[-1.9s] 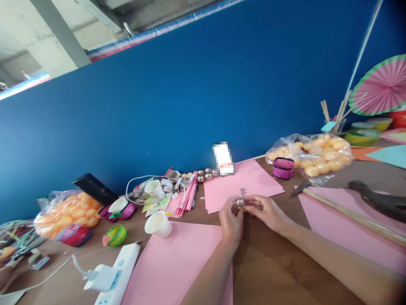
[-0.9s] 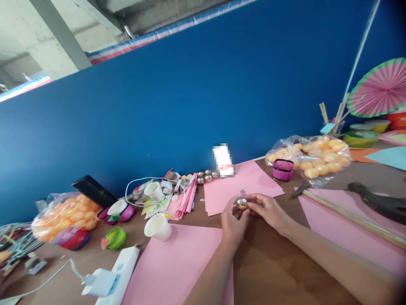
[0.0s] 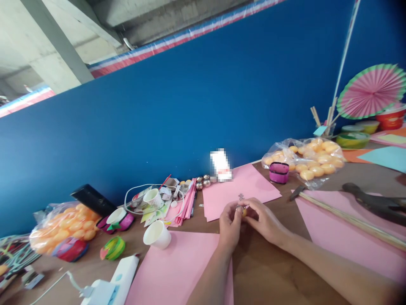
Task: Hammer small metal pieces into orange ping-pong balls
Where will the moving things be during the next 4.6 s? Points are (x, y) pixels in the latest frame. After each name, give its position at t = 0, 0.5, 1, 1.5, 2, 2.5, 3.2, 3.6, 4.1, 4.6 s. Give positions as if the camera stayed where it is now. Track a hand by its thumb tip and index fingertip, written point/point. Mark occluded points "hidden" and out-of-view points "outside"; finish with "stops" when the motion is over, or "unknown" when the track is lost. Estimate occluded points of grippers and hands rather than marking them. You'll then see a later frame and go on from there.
orange ping-pong ball studded with metal tacks: (244, 211) (241, 206) (242, 208) (230, 205) (230, 204) (231, 204) (234, 206) stops
left hand: (196, 209)/(198, 203) (192, 207)/(194, 200) (193, 207)/(199, 202) (179, 204)/(186, 203) (181, 204)/(185, 201) (180, 204)/(184, 202) (184, 205)/(189, 203) stops
right hand: (201, 216)/(195, 205) (201, 208)/(196, 199) (199, 212)/(194, 202) (208, 202)/(203, 192) (207, 203)/(200, 200) (207, 203)/(199, 200) (207, 205)/(204, 207) (207, 204)/(203, 205) (206, 205)/(204, 208) (205, 205)/(201, 206)

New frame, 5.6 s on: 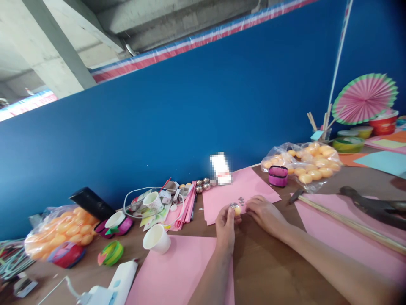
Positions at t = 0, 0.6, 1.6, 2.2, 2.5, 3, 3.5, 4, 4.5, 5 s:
left hand: (187, 209)/(191, 206) (188, 209)/(191, 206) (189, 210)/(190, 205) (197, 216)/(187, 201) (197, 215)/(189, 202) (202, 217)/(192, 202) stops

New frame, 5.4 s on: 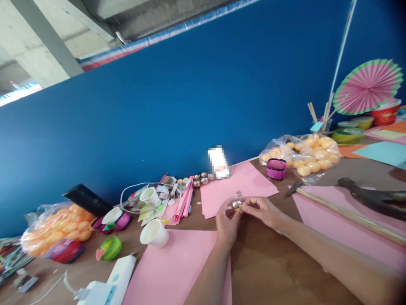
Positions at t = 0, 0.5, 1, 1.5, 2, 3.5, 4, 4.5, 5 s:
left hand: (199, 210)/(192, 197) (200, 212)/(195, 197) (200, 211)/(197, 199) (200, 212)/(199, 201) (198, 210)/(194, 197) (178, 203)/(185, 199) (182, 203)/(186, 199) (185, 204)/(187, 197) (193, 208)/(185, 196)
right hand: (199, 208)/(199, 213) (199, 209)/(201, 210) (198, 209)/(195, 201) (198, 209)/(196, 202) (200, 204)/(195, 200) (207, 198)/(201, 197) (205, 200)/(202, 202) stops

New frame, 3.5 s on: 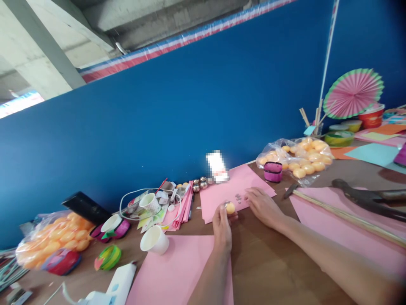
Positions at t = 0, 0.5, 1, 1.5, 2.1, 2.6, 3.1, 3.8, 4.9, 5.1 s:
left hand: (178, 207)/(184, 203) (181, 207)/(185, 203) (184, 208)/(186, 201) (192, 211)/(184, 200) (193, 211)/(187, 200) (196, 212)/(189, 201) (197, 213)/(190, 200) (197, 214)/(191, 200) (198, 216)/(198, 206) (199, 216)/(199, 206)
right hand: (206, 202)/(199, 201) (203, 203)/(201, 205) (204, 204)/(201, 207) (202, 203)/(200, 205) (199, 206)/(197, 206) (198, 210)/(198, 213) (198, 209)/(198, 214) (198, 210)/(199, 216) (198, 213)/(202, 214) (199, 213)/(202, 213)

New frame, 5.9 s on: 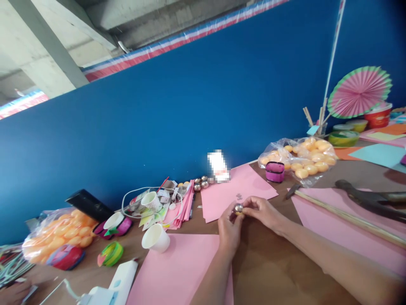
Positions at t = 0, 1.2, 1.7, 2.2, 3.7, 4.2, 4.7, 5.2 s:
orange ping-pong ball studded with metal tacks: (239, 209) (240, 215) (249, 219) stops
small hammer with pale wooden handle: hidden outside outside outside (304, 255) (302, 253) (300, 264) (307, 257)
left hand: (199, 215)/(196, 202) (183, 205)/(182, 197) (196, 212)/(187, 198) (197, 214)/(189, 200) stops
right hand: (198, 210)/(199, 209) (203, 277)/(188, 273) unknown

